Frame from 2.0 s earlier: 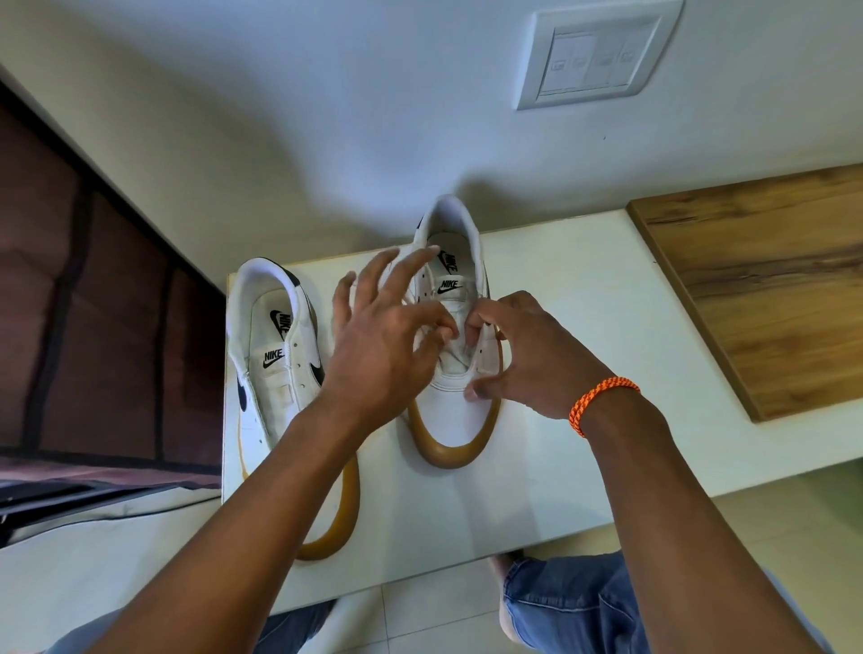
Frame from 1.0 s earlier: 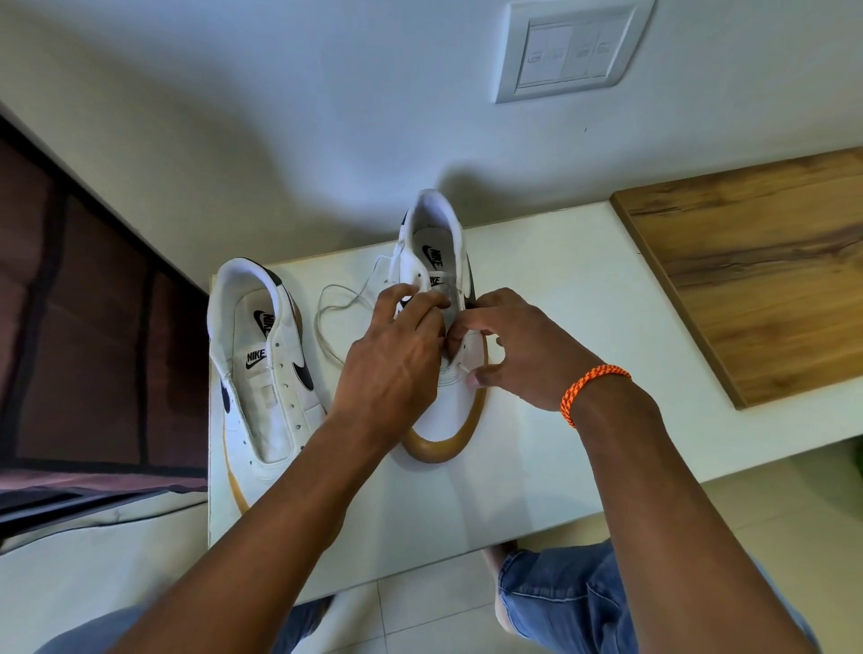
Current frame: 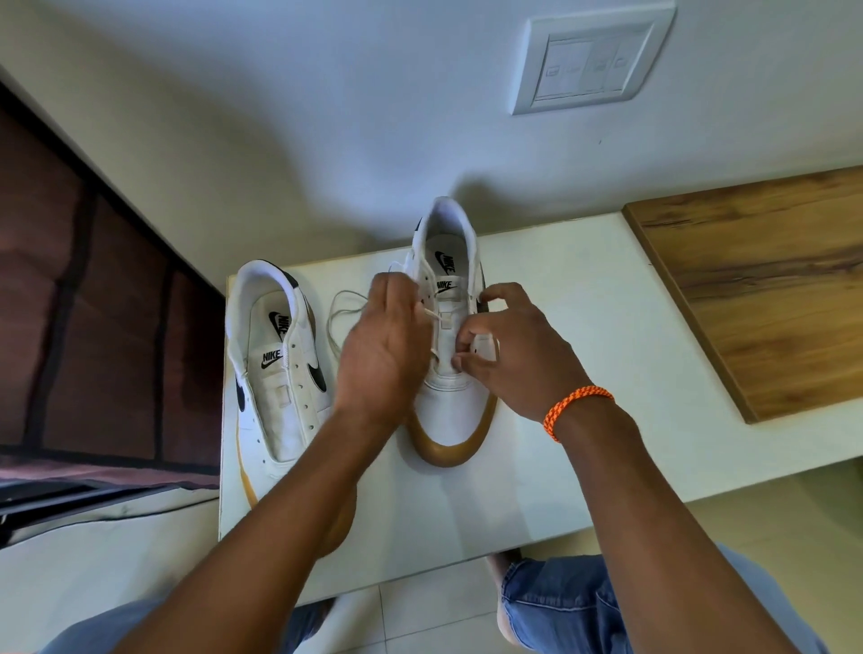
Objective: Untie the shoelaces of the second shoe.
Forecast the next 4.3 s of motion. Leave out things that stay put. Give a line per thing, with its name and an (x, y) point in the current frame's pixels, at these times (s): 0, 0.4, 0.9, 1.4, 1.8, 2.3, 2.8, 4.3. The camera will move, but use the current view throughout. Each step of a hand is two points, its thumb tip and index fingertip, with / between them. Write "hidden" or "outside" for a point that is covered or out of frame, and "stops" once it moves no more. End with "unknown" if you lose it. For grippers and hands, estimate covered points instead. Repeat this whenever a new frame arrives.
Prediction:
old white shoelace: (348, 307) (413, 332) (440, 333) (481, 320) (456, 322) (449, 332) (473, 335) (470, 336)
left hand: (415, 301)/(410, 300) (394, 310)/(398, 302) (439, 315)/(414, 277) (435, 311)/(408, 308) (436, 329)/(412, 309) (438, 334)/(448, 325) (433, 319)/(442, 297) (424, 318)/(436, 313)
right hand: (451, 360)/(459, 353) (450, 333)/(450, 332) (438, 335)/(446, 349) (523, 282)/(525, 300) (465, 319)/(467, 341) (446, 350)/(445, 359) (504, 352)/(500, 364) (514, 332)/(502, 337)

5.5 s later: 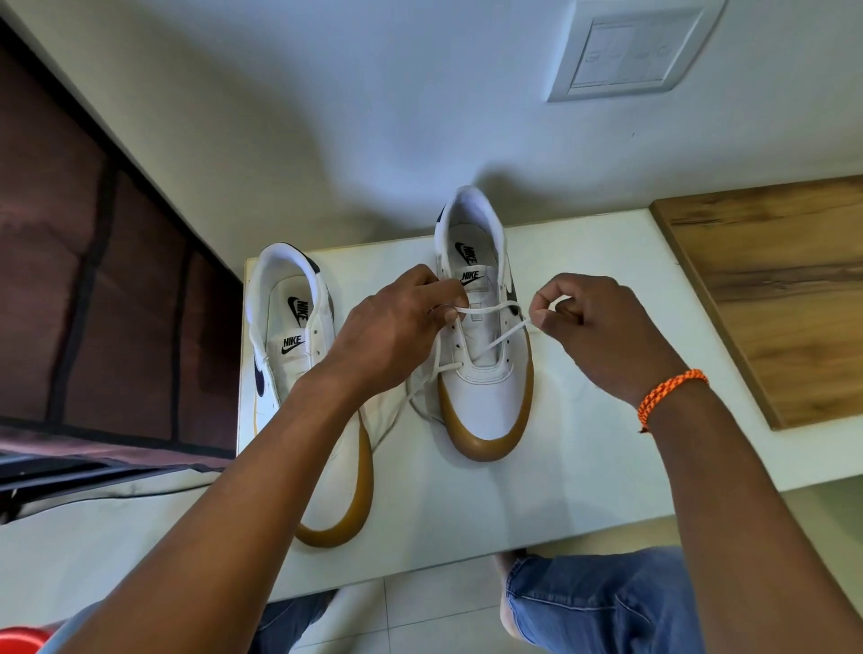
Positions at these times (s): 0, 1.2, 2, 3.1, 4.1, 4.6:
old white shoelace: (491, 328) (473, 323) (486, 316) (457, 356) (523, 303) (510, 281)
left hand: (450, 304)/(462, 304) (451, 304)/(463, 304) (451, 306)/(463, 305) (475, 350)/(443, 365) (459, 291)/(471, 283) (467, 283)/(474, 270)
right hand: (536, 311)/(533, 320) (492, 357)/(489, 365) (542, 307)/(546, 315) (481, 356)/(487, 329) (536, 280)/(534, 292) (461, 287)/(463, 277)

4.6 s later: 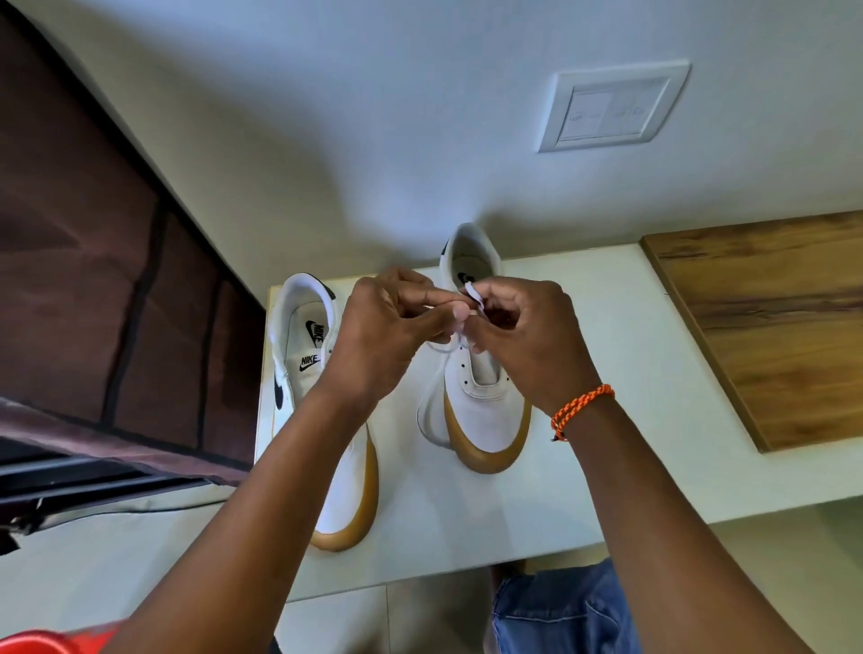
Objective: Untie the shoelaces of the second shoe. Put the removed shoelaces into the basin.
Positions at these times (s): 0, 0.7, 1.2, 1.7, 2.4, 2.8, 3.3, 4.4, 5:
old white shoelace: (467, 305) (381, 341) (197, 426) outside outside outside outside outside hidden
blue plastic box: hidden outside outside outside outside outside outside (79, 550) (543, 318)
new white shoelace: hidden hidden hidden outside outside outside outside (83, 472) (497, 288)
new white shoelace: hidden outside outside outside outside outside outside (111, 601) (542, 361)
left hand: (461, 309)/(467, 298) (336, 347)/(345, 348) (109, 464)/(105, 476) outside outside outside outside outside (513, 347)/(495, 364)
right hand: (456, 313)/(458, 304) (369, 350)/(353, 345) (120, 473)/(128, 511) outside outside outside outside (217, 523)/(218, 560) (626, 349)/(619, 343)

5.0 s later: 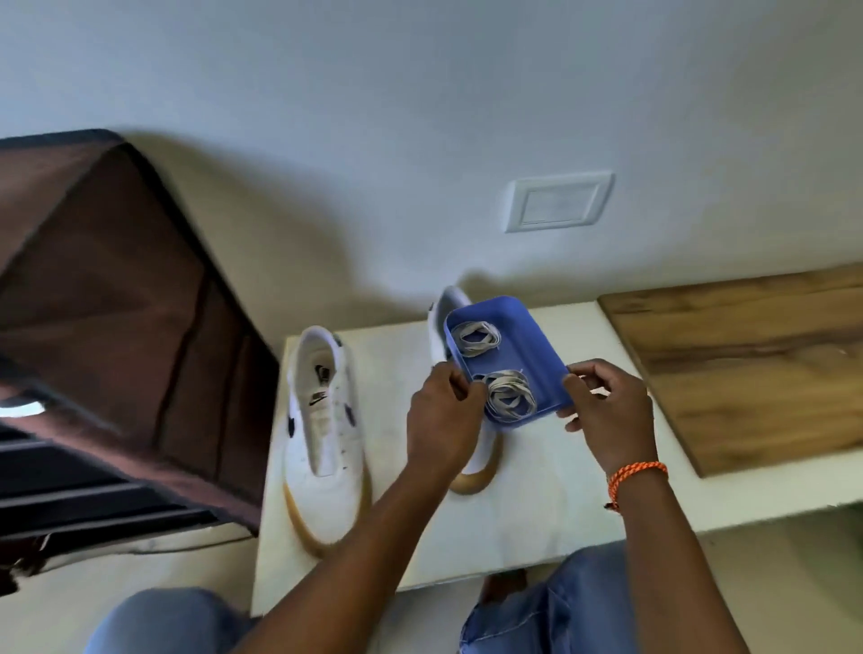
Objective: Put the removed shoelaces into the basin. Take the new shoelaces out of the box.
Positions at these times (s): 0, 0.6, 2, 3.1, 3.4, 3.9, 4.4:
blue plastic box: (507, 360) (592, 377) (602, 372) stops
new white shoelace: (475, 337) (560, 359) (421, 336) (450, 393) (437, 402) (336, 420) (382, 414)
new white shoelace: (507, 394) (595, 404) (522, 335) (478, 376) (494, 385) stops
left hand: (483, 382)/(470, 395) (575, 386)/(554, 383) (441, 339)/(438, 334) (464, 390)/(456, 360) (427, 391)/(437, 380) (280, 390)/(300, 364) (322, 438)/(291, 433)
right hand: (572, 384)/(566, 380) (657, 398)/(651, 386) (521, 340)/(522, 336) (490, 390)/(489, 366) (540, 371)/(548, 341) (350, 403)/(346, 374) (394, 417)/(378, 394)

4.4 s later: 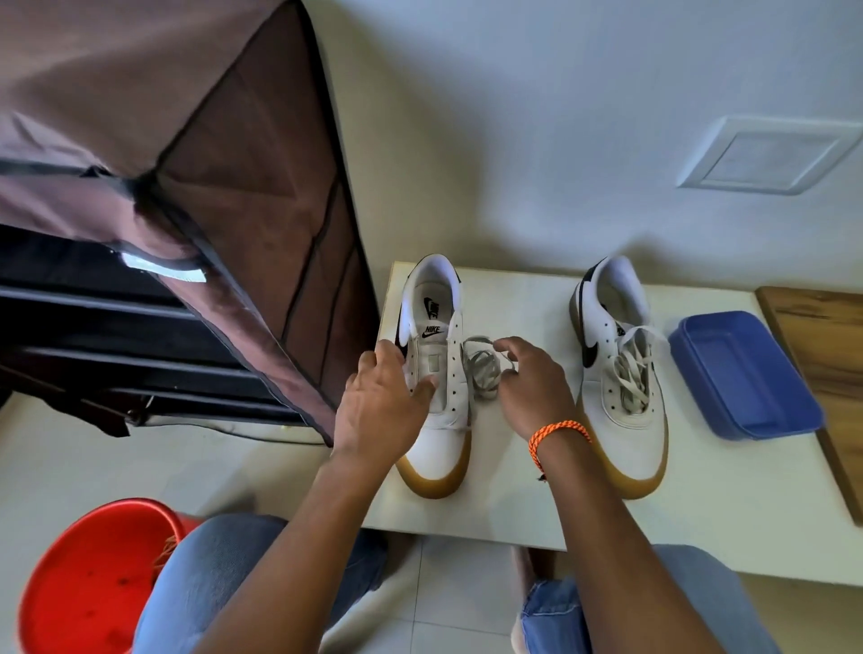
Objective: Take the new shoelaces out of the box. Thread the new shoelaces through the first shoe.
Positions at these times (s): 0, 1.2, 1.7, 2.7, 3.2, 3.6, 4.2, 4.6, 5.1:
new white shoelace: (485, 364) (472, 371) (470, 373) (480, 357) (492, 363) (499, 367) stops
left hand: (434, 375)/(402, 362) (425, 399)/(412, 373) (418, 394)/(404, 382) (421, 404)/(403, 402) (423, 413)/(404, 403) (422, 412)/(405, 394) (422, 413)/(404, 396) (427, 418)/(407, 402) (429, 418)/(406, 402)
right hand: (511, 371)/(495, 342) (489, 379)/(462, 374) (449, 364)/(454, 370) (444, 389)/(437, 396) (442, 386)/(437, 395) (446, 394)/(442, 414) (442, 392)/(437, 413) stops

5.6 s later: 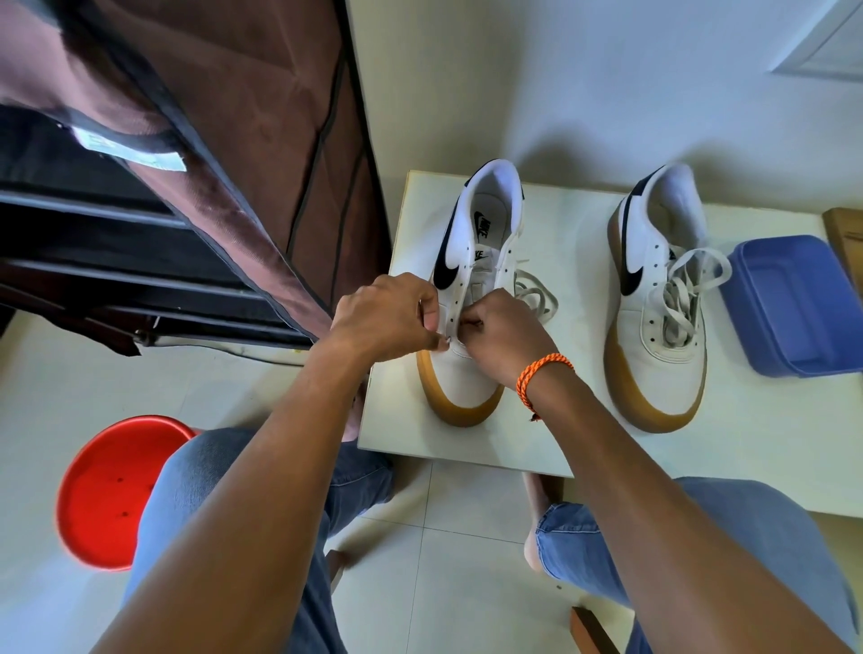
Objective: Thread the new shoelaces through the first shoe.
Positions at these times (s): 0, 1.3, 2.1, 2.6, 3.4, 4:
new white shoelace: (534, 297) (475, 319) (429, 295) (438, 278) (471, 312) (527, 300)
left hand: (448, 341)/(425, 326) (449, 303)/(432, 332) (416, 252)/(423, 270) (429, 209)/(421, 223) (467, 310)/(438, 327) (469, 256)/(489, 254)
right hand: (461, 327)/(455, 347) (462, 353)/(473, 302) (461, 352)/(468, 301) (462, 349)/(465, 301) (487, 310)/(491, 312) (535, 258)/(532, 280)

